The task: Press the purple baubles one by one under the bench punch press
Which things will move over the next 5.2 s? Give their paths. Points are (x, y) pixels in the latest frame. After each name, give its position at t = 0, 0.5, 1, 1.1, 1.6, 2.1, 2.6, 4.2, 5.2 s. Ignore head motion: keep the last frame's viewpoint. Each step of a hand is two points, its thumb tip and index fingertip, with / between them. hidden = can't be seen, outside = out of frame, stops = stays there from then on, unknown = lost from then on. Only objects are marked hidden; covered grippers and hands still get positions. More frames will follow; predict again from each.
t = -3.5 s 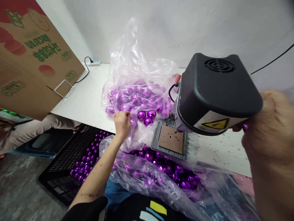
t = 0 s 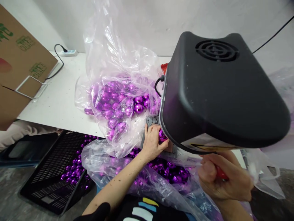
press lever with red knob: (221, 173) (214, 170) (264, 140) (287, 127) (288, 122) (285, 113) (284, 105) hidden (214, 168)
shiny purple bauble: (163, 135) (163, 135) (163, 135) (162, 148) hidden hidden hidden hidden hidden
shiny purple bauble: (139, 109) (139, 109) (139, 109) (139, 109) (139, 109) (141, 119) (155, 137) (164, 135) (163, 135)
left hand: (167, 140)/(166, 131) (168, 139)/(167, 131) (168, 142)/(165, 132) (169, 155)/(164, 140) (152, 133)/(154, 134) (147, 123)/(143, 111) (161, 142)/(157, 129) (169, 141)/(165, 130) (168, 140)/(164, 130)
right hand: (198, 160)/(199, 156) (194, 156)/(193, 155) unknown

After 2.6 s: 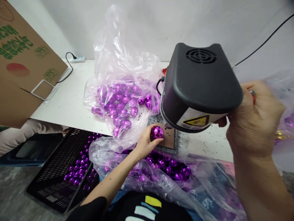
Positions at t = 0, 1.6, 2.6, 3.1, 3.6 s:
press lever with red knob: (251, 94) hidden (213, 162) (193, 147) hidden
shiny purple bauble: (157, 133) (165, 132) (165, 132) (164, 131) (162, 134)
left hand: (162, 138)/(158, 126) (170, 138)/(166, 128) (169, 137)/(166, 128) (170, 137)/(166, 128) (169, 140)/(163, 130)

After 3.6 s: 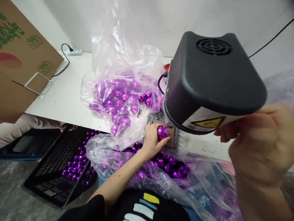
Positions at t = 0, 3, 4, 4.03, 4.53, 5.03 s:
shiny purple bauble: hidden (112, 128) (113, 125) (113, 124) (134, 128) (157, 129)
left hand: (169, 139)/(163, 128) (116, 101)/(120, 97) (116, 129)/(115, 123) (116, 128)/(115, 122) (130, 121)/(139, 123) (162, 131)/(160, 124)
right hand: (245, 115)/(229, 116) (112, 153)/(107, 138) (113, 153)/(112, 141) (113, 154)/(112, 141) (131, 184)/(127, 166) (156, 192)/(149, 173)

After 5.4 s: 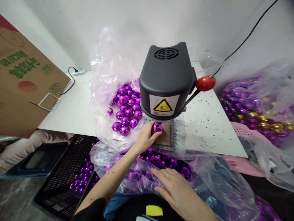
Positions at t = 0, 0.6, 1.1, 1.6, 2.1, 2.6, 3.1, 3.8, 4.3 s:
press lever with red knob: (205, 83) (205, 83) (205, 83) (205, 83) (203, 81) (206, 96) (191, 139) (190, 141) (203, 112)
right hand: (156, 188)/(150, 171) (169, 150)/(171, 134) (171, 148)/(172, 132) (171, 148)/(172, 133) (215, 99)/(208, 82) (195, 99)/(195, 104) (185, 134)/(182, 130) (184, 136)/(180, 134) (196, 111)/(193, 116)

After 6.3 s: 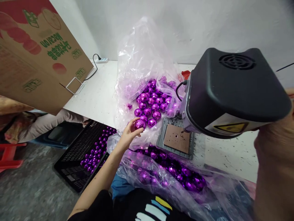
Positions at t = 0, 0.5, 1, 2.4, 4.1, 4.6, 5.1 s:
press lever with red knob: hidden outside (293, 104) (245, 166) hidden hidden outside
shiny purple bauble: (140, 125) (166, 134) (175, 133) (180, 135) (179, 143) hidden hidden
shiny purple bauble: (132, 125) (132, 125) (132, 125) (132, 125) (132, 125) (131, 125) (147, 129)
left hand: (144, 129)/(142, 119) (169, 136)/(167, 128) (178, 138)/(177, 126) (186, 140)/(184, 132) (186, 152)/(182, 137) (142, 130)/(142, 126) (153, 133)/(148, 123)

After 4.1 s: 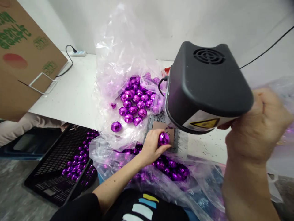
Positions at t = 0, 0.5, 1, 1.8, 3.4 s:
shiny purple bauble: (116, 126) (115, 126) (132, 128) (158, 130) (164, 132)
left hand: (171, 147)/(166, 133) (127, 131)/(127, 126) (137, 132)/(132, 122) (162, 134)/(158, 125) (169, 137)/(167, 128)

